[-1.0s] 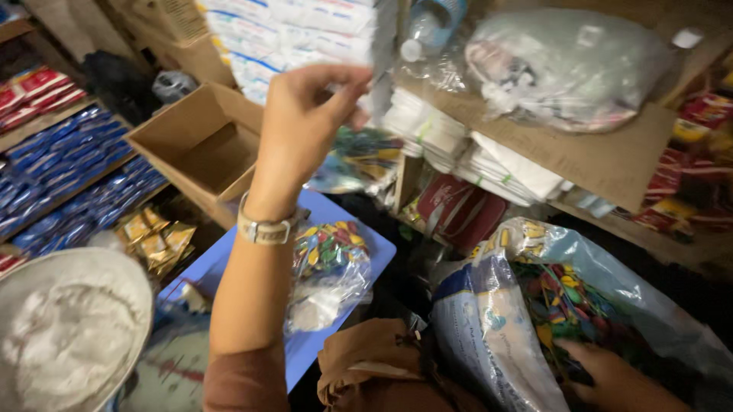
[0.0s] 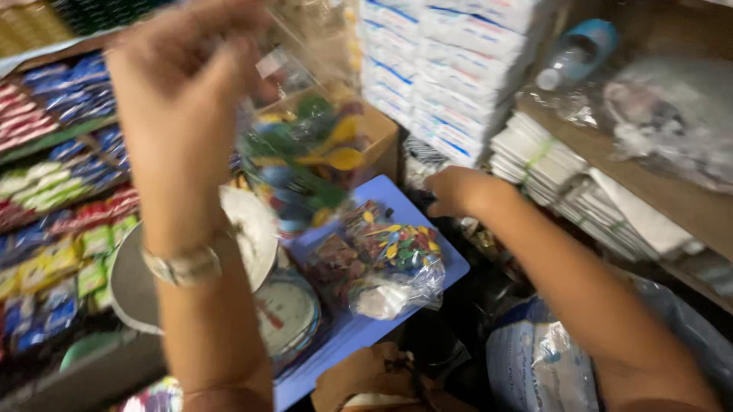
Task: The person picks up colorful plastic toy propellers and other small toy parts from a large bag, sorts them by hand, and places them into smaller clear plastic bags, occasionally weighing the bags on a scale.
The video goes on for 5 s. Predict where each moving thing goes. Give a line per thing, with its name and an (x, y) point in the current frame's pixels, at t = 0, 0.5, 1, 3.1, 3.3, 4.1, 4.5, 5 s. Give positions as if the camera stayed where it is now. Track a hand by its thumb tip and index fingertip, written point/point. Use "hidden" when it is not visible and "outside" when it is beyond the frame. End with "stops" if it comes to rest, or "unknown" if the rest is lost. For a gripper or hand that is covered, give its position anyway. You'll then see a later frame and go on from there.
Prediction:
small clear bag of colorful plastic spoons: (304, 143) (150, 217) (222, 266) hidden (633, 177) outside (716, 374) (720, 360)
left hand: (244, 52)/(253, 19) (113, 179)/(120, 145) (190, 271)/(189, 239) unknown
right hand: (432, 214)/(433, 192) (343, 251)/(340, 243) (354, 306)/(335, 294) (594, 359)/(597, 326) (602, 370)/(599, 344) outside outside outside

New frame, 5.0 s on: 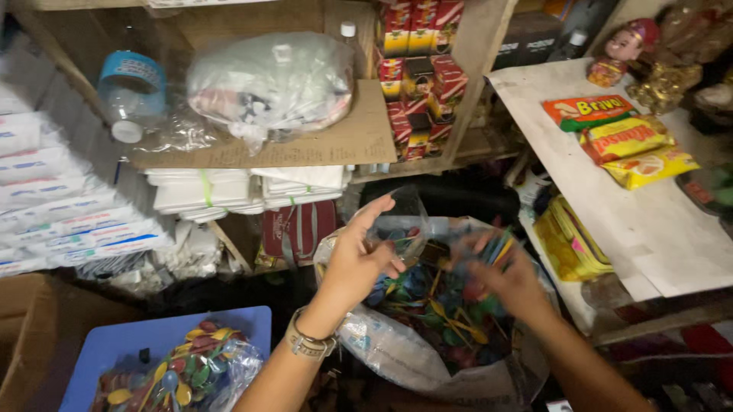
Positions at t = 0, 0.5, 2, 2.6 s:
small clear bag of colorful plastic spoons: (397, 250) (463, 266) (416, 261) (200, 282)
handful of colorful plastic spoons: (483, 256) (516, 192) hidden hidden
left hand: (391, 249)/(391, 201) (455, 266)/(451, 211) (411, 237)/(422, 199) outside
right hand: (470, 272)/(474, 255) (494, 182)/(515, 172) (437, 239)/(424, 227) (430, 312)/(425, 311)

